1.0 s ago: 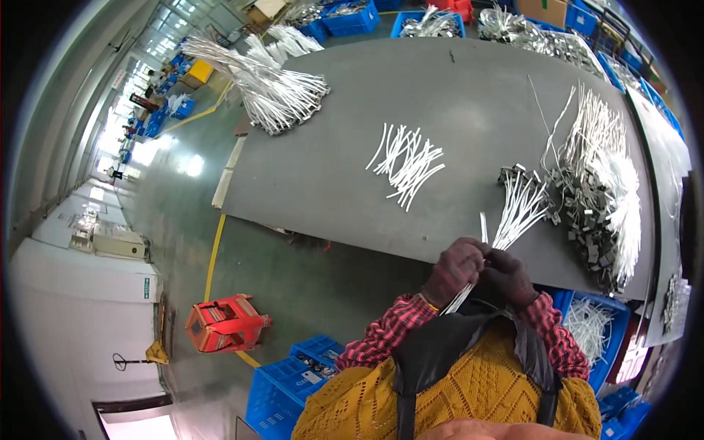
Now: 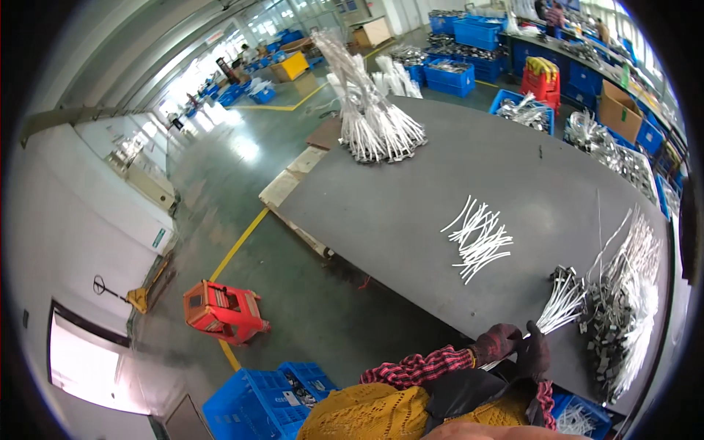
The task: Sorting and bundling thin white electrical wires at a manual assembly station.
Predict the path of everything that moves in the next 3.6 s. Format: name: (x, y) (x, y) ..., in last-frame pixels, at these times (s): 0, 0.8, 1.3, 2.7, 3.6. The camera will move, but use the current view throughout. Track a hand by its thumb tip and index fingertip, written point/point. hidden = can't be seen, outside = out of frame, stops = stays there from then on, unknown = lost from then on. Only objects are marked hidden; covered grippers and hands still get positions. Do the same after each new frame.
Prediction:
bundle of white wires with dark connectors: (553, 316) (545, 322) (534, 327) (363, 168) (372, 174)
bunch of short white ties: (480, 239) (480, 239) (480, 239) (480, 239) (497, 249)
single short white tie: hidden (523, 342) (511, 348) (351, 134) (352, 142)
left hand: (519, 341)/(517, 341) (518, 342)/(523, 339) (503, 330)/(499, 328) (337, 124)/(338, 125) (479, 265)/(471, 247)
right hand: (524, 344)/(529, 329) (521, 343)/(529, 331) (519, 370)/(520, 361) (506, 343)/(506, 338) (518, 384)/(523, 377)

